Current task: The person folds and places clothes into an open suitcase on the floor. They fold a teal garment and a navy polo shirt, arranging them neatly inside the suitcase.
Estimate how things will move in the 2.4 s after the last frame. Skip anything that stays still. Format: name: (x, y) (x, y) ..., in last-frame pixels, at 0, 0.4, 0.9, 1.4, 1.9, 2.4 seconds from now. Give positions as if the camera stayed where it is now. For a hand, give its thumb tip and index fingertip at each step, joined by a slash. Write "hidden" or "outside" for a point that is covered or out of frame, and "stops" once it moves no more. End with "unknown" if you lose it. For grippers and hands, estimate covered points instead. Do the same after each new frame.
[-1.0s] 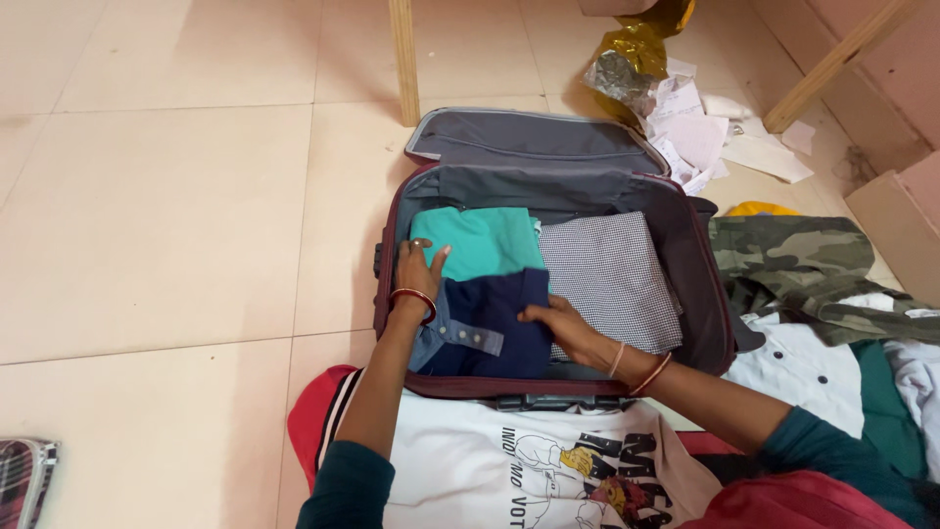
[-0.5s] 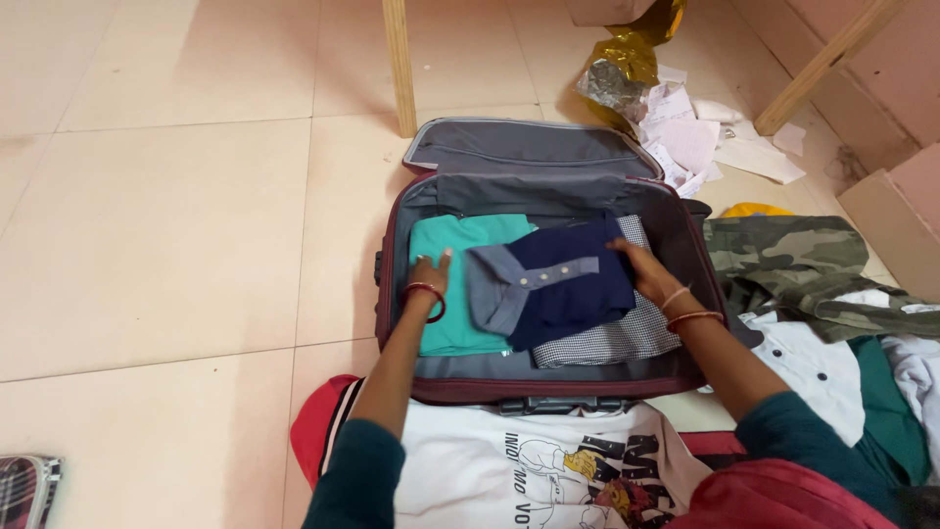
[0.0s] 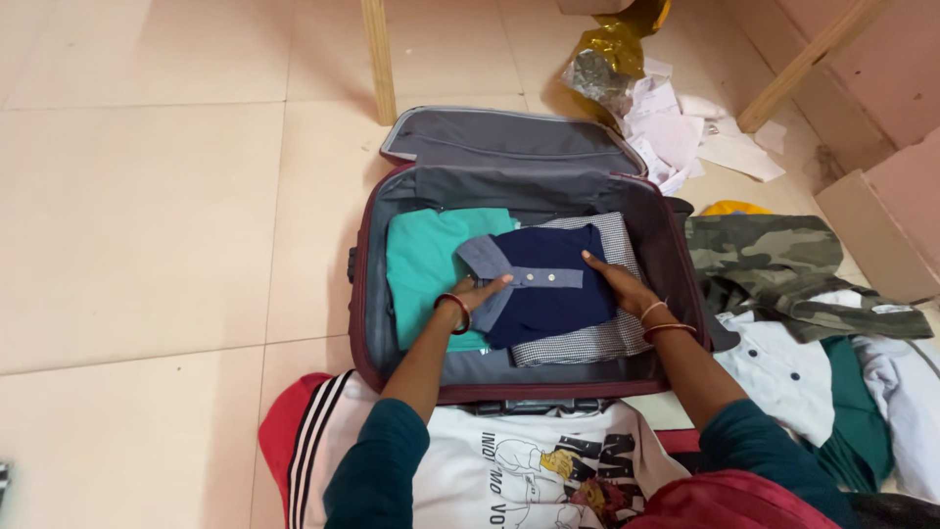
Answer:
navy polo shirt with gray-blue collar: (539, 285) (518, 300) (469, 345) (472, 337) (472, 338) (451, 342)
left hand: (503, 273)/(479, 285) (481, 296)/(455, 280) (408, 342)/(400, 330) (428, 350)/(440, 301) (430, 367)/(440, 303) (537, 302)/(529, 264)
right hand: (587, 255)/(592, 270) (570, 293)/(575, 301) (523, 372)/(538, 362) (524, 368)/(509, 320) (517, 361)/(510, 325) (697, 253)/(694, 253)

